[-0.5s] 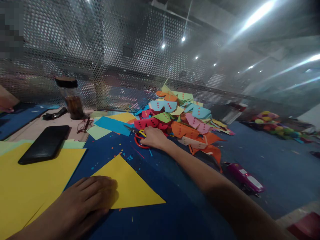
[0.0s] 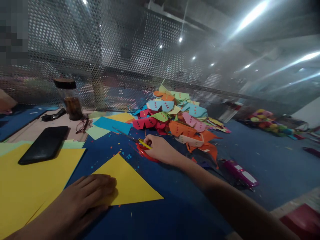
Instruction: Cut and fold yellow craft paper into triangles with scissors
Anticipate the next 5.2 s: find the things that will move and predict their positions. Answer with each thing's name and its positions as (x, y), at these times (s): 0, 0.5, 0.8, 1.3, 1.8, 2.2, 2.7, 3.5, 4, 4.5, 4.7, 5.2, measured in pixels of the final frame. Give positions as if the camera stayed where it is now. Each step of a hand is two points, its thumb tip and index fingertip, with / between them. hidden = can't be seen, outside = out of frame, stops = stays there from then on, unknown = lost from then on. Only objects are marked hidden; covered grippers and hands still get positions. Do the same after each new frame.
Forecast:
folded yellow paper triangle: (122, 184) (112, 188) (112, 188) (112, 188) (112, 188) (112, 188) (117, 180) (119, 186) (120, 188) (121, 186) (120, 184) (120, 189)
scissors with red and yellow handles: (139, 144) (116, 164) (101, 169) (112, 161) (120, 168) (139, 194) (164, 186) (156, 192) (149, 187) (145, 179) (144, 181) (164, 187)
left hand: (107, 205)/(119, 191) (106, 194)/(117, 178) (110, 181)/(112, 193) (115, 172)/(112, 192) (121, 175)/(111, 210) (137, 217)/(142, 215) (110, 183)/(108, 159) (108, 183)/(114, 172) (106, 183)/(113, 177) (104, 181)/(114, 171) (109, 182)/(110, 158) (104, 181)/(108, 156)
right hand: (141, 150)/(144, 146) (122, 168)/(121, 160) (118, 172)/(111, 158) (135, 162)/(124, 151) (130, 172)/(125, 178) (135, 172)/(134, 180) (160, 169)/(155, 174) (152, 174)/(150, 179) (146, 171)/(144, 175) (140, 167)/(139, 171) (139, 167)/(137, 171) (157, 170)/(155, 175)

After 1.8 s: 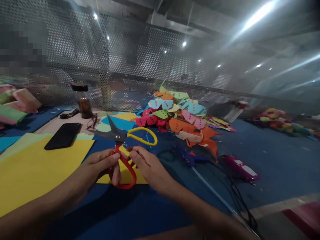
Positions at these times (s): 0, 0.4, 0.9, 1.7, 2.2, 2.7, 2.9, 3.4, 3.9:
folded yellow paper triangle: (125, 172) (125, 172) (121, 166) (123, 168) (124, 169) (124, 168) (124, 167) (124, 169) (123, 171)
scissors with red and yellow handles: (122, 143) (137, 162) (158, 161) (151, 166) (146, 162) (142, 157) (142, 159) (157, 161) (195, 197)
left hand: (123, 152)/(115, 178) (135, 183)/(140, 188) (115, 169)/(113, 150) (114, 168)/(119, 160) (112, 167)/(118, 164) (110, 166)/(119, 159) (114, 167)/(115, 148) (110, 165)/(113, 145) (112, 169)/(107, 162)
right hand: (131, 152)/(127, 158) (134, 149)/(134, 159) (156, 150)/(153, 159) (149, 155)/(148, 163) (144, 152)/(144, 159) (139, 149)/(139, 156) (138, 149)/(138, 156) (153, 151)/(152, 159) (179, 184)/(190, 196)

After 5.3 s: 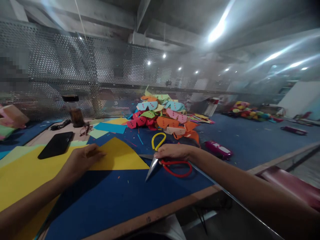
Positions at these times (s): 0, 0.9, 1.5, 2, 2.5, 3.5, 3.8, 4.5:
folded yellow paper triangle: (114, 157) (116, 163) (120, 166) (119, 165) (116, 162) stops
scissors with red and yellow handles: (159, 158) (161, 162) (161, 164) (162, 165) (161, 163) (162, 166) stops
left hand: (105, 153)/(100, 157) (104, 156)/(103, 148) (114, 177)/(121, 163) (117, 176)/(125, 161) (117, 173)/(126, 164) (127, 190)/(139, 172) stops
right hand: (153, 157)/(163, 162) (155, 163)/(164, 166) (155, 165)/(164, 168) (157, 166)/(166, 169) (156, 164)/(165, 165) (156, 168)/(165, 168) stops

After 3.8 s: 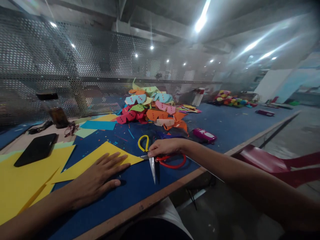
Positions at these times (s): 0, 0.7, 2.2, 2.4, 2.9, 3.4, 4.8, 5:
scissors with red and yellow handles: (153, 155) (153, 156) (152, 158) (150, 157) (150, 158) (149, 157) (147, 159) (145, 158)
left hand: (119, 183)/(131, 165) (119, 184)/(130, 164) (108, 168)/(118, 156) (109, 168)/(118, 155) (110, 167)/(119, 156) (103, 164)/(112, 152) stops
right hand: (146, 158)/(156, 158) (147, 159)/(157, 158) (146, 159)/(156, 159) (144, 160)/(155, 158) (143, 161)/(155, 159) (143, 160)/(154, 159) (141, 161)/(151, 163) (138, 161)/(148, 162)

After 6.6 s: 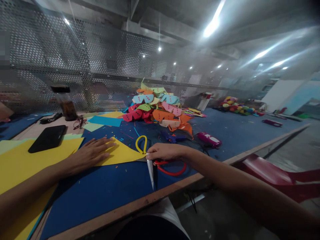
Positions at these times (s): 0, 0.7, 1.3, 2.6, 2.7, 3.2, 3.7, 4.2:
scissors with red and yellow handles: (151, 158) (147, 157) (146, 159) (143, 160) (144, 160) (141, 160) (138, 159) (136, 160)
right hand: (145, 159)/(154, 161) (141, 159)/(151, 160) (141, 160)/(150, 162) (138, 162)/(146, 163) (138, 161)/(146, 163) (136, 161)/(138, 164) (133, 162)/(130, 163) (129, 161)/(124, 162)

